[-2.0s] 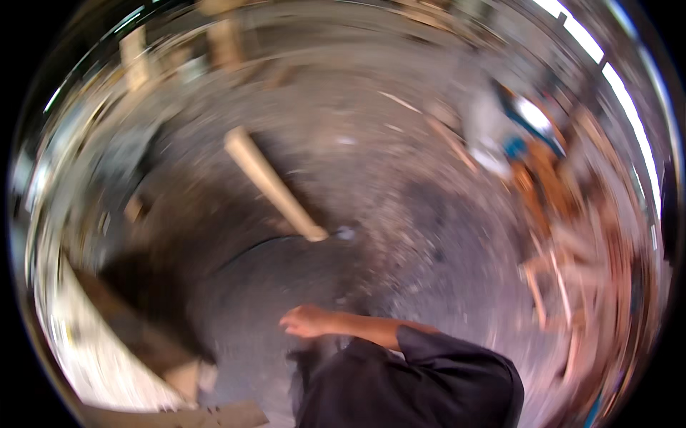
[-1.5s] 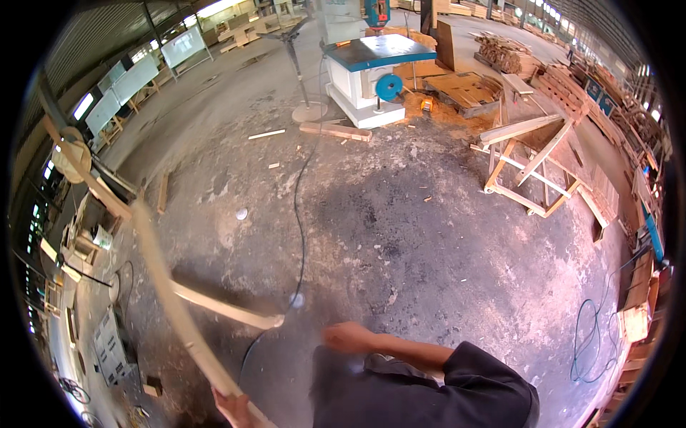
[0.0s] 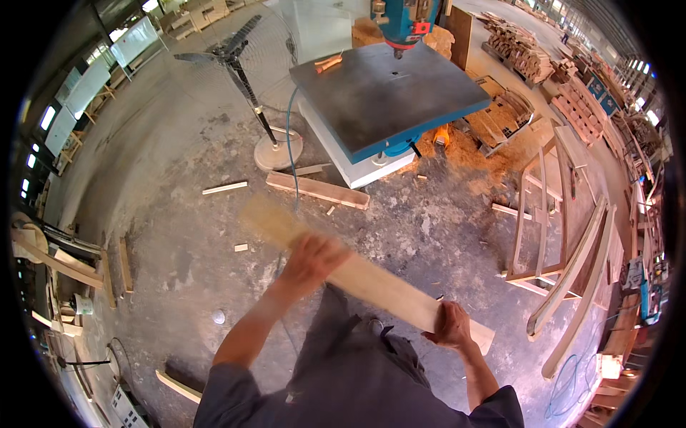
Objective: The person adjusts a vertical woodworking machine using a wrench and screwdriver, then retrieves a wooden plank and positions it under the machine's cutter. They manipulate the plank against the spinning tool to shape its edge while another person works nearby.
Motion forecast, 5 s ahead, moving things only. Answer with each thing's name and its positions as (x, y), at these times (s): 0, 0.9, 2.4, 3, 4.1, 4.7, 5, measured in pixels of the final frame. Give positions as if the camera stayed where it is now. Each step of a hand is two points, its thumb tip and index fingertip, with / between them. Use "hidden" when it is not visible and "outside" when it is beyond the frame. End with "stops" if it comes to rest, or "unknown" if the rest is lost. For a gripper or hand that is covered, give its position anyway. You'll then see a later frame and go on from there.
plain curved wooden plank: (367, 280) (394, 101) (389, 104) stops
long curved wooden piece with notched end: (588, 291) (588, 291) (588, 291) (587, 289) (549, 232) (533, 237) (510, 196)
left hand: (327, 265)/(349, 250) (321, 149)/(325, 135) (469, 196)/(471, 195) (514, 236)/(519, 234) (539, 257)/(538, 254) (519, 205)/(526, 195) (497, 137)/(491, 128)
right hand: (426, 333)/(442, 302) (404, 132)/(416, 116) (515, 358)/(518, 367) (535, 375)/(543, 379) (546, 277)/(552, 265) (578, 228)/(578, 218) (575, 206)/(574, 198)

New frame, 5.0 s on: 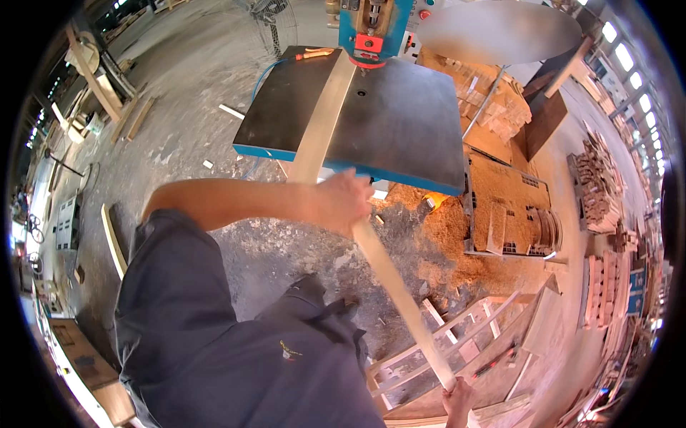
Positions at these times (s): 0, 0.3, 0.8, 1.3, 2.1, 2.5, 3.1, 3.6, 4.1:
plain curved wooden plank: (324, 118) (324, 118) (321, 137) (322, 134) (318, 114) (313, 115) (315, 116) (320, 109) (326, 110)
long curved wooden piece with notched end: (407, 308) (451, 245) (448, 164) (432, 143) (421, 139) (416, 132) (417, 130) (417, 139) (440, 121)
left hand: (347, 227)/(354, 212) (368, 134)/(377, 118) (348, 105)/(319, 97) (342, 98)/(330, 98) (323, 131)/(311, 116) (314, 127)/(313, 104) (314, 125)/(309, 108) (331, 87)/(323, 88) (340, 78)/(340, 77)
right hand: (449, 388)/(457, 380) (506, 315)/(512, 306) (513, 194)/(513, 180) (505, 178)/(505, 165) (412, 135)/(396, 106) (404, 130)/(389, 100) (403, 122)/(383, 95) (415, 129)/(405, 98) (457, 129)/(463, 115)

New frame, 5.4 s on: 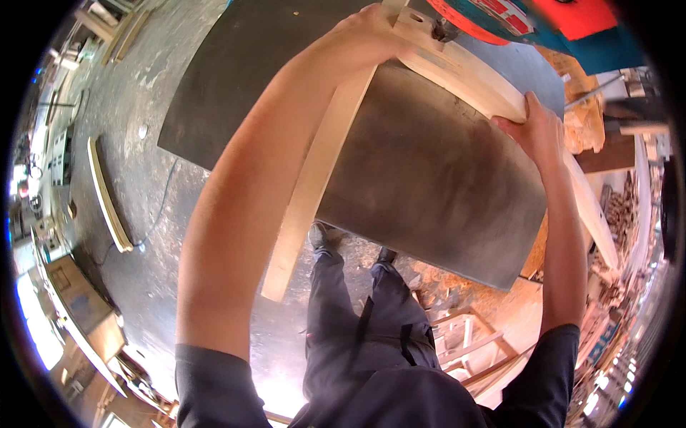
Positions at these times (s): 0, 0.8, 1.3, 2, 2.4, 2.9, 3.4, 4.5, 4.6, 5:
plain curved wooden plank: (345, 107) (376, 113) (338, 104) (337, 110) (340, 113) (344, 114) (340, 111) (343, 107) (324, 111) (329, 116)
long curved wooden piece with notched end: (517, 110) (520, 110) (520, 110) (519, 106) (503, 110) (489, 106) (484, 106) (501, 110) (488, 97) (495, 100)
left hand: (404, 52)/(402, 12) (392, 54)/(381, 10) (403, 38)/(407, 1) (399, 32)/(399, 1) (405, 24)/(410, 7) (401, 22)/(405, 5) (397, 22)/(405, 7) (408, 24)/(414, 14) (387, 16)/(396, 4) (373, 33)/(389, 16)
right hand: (500, 117)/(527, 104) (504, 120)/(532, 108) (501, 116)/(529, 104) (502, 114)/(529, 97) (488, 93)/(510, 56) (468, 22)/(474, 7) (458, 28)/(467, 7) (463, 85)/(484, 58) (451, 75)/(474, 48) (457, 77)/(477, 53)

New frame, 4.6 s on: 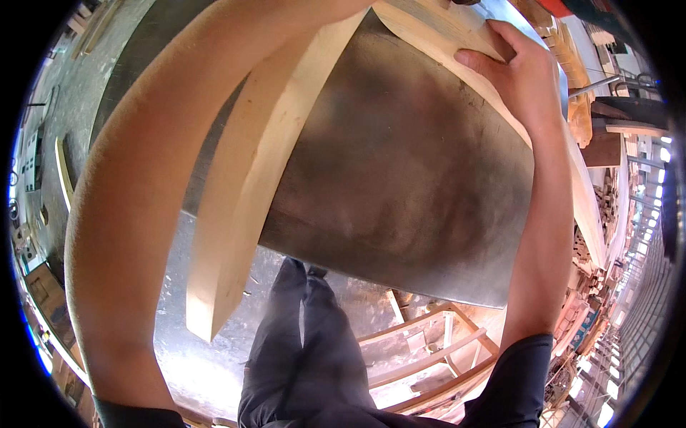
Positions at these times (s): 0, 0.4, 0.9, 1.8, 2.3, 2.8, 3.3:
plain curved wooden plank: (292, 91) (300, 100) (306, 104) (309, 112) (321, 121) outside outside
long curved wooden piece with notched end: (506, 91) (512, 95) (519, 104) (508, 105) (504, 94) (528, 123) (525, 118)
left hand: outside outside outside outside (405, 0)/outside (428, 24)/(431, 15) (417, 33)/outside
right hand: (463, 59)/(491, 31) (469, 62)/(494, 38) (469, 44)/(490, 16) outside (485, 3)/outside (511, 104)/(523, 63) (514, 117)/(523, 69)

